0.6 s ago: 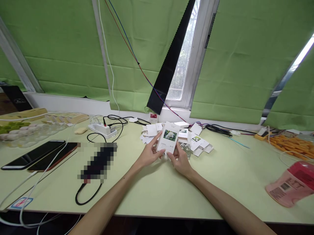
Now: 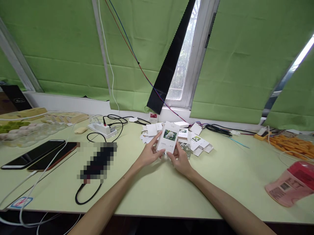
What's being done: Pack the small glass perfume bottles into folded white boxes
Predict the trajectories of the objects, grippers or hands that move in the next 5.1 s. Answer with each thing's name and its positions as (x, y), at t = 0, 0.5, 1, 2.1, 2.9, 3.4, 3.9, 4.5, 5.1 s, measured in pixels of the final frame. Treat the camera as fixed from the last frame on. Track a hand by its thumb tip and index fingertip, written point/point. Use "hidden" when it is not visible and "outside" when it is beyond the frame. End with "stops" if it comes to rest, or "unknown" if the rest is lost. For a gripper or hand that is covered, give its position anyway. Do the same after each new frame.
right hand: (168, 152)/(170, 140) (168, 152)/(171, 139) (168, 152)/(170, 140) (168, 152)/(170, 139) (168, 152)/(170, 141) (169, 152)/(171, 141) (171, 151)/(168, 143) (172, 149)/(173, 137) (172, 150)/(176, 136)

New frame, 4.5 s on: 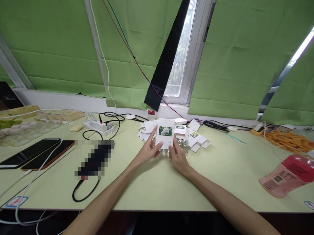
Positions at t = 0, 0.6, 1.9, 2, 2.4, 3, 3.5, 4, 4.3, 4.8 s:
white box with flower picture: (165, 134) (164, 133) (169, 146) (169, 141) (164, 132) (163, 133) (163, 133) (164, 133) stops
left hand: (163, 143)/(155, 127) (164, 146)/(156, 128) (163, 148)/(165, 140) (164, 147)/(164, 140) (166, 145)/(163, 138) (164, 142)/(162, 135) (165, 143)/(163, 136) (167, 146)/(165, 139) (167, 148)/(165, 140) (168, 152)/(164, 138)

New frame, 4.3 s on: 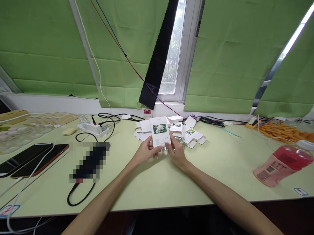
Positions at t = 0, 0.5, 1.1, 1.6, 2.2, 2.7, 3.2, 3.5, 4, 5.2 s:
white box with flower picture: (160, 131) (161, 132) (161, 131) (174, 123) (178, 125) (179, 123) (178, 124) (178, 124) (177, 128) (178, 128)
left hand: (163, 146)/(161, 139) (164, 150)/(160, 137) (163, 146)/(160, 138) (158, 139)/(159, 137) (164, 149)/(162, 154) (164, 149)/(160, 157) stops
right hand: (167, 142)/(167, 131) (167, 142)/(166, 131) (167, 142)/(167, 130) (182, 134)/(182, 125) (192, 129)/(188, 126) (194, 128)/(192, 125) (192, 128)/(189, 124) (190, 128)/(189, 123) (185, 130)/(187, 124) (186, 130)/(189, 125)

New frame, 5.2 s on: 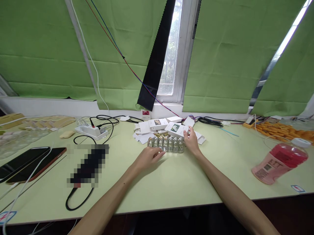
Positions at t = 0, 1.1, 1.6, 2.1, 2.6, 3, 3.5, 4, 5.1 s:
white box with flower picture: (177, 129) (174, 130) (169, 130) (166, 132) (166, 132) (166, 132) (166, 132) (166, 132) hidden
plain white box: (174, 119) (174, 119) (174, 119) (172, 120) (172, 119) (172, 119) (171, 116) (162, 132) (160, 133)
left hand: (164, 152)/(160, 159) (164, 152)/(160, 159) (164, 154)/(158, 162) (164, 154)/(158, 162) (164, 154)/(157, 163) (163, 154)/(157, 163) (163, 155)/(157, 162) (157, 142)/(161, 152) (158, 141)/(157, 143)
right hand: (185, 130)/(188, 125) (186, 129)/(186, 125) (177, 124)/(174, 123) (169, 124)/(170, 121) (168, 126)/(169, 122) (170, 124)/(172, 121) (174, 121)/(172, 114) (167, 139)/(161, 126) (172, 144)/(165, 140)

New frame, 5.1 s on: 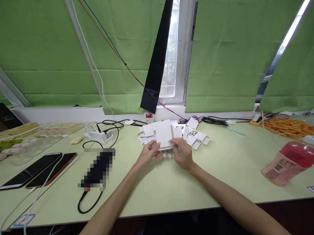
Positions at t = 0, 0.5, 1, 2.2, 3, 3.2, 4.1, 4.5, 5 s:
right hand: (176, 146)/(169, 142) (176, 141)/(173, 134) (176, 141)/(171, 132) stops

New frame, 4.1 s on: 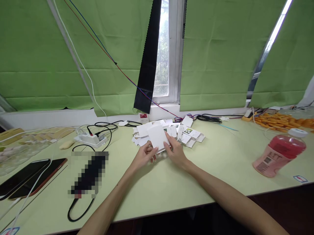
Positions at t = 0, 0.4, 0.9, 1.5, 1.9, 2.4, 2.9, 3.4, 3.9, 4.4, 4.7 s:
right hand: (165, 143)/(164, 131) (165, 142)/(163, 130) (165, 143)/(163, 130) (163, 144)/(163, 130) (161, 148)/(163, 130) (158, 152)/(163, 130) (160, 149)/(163, 131) stops

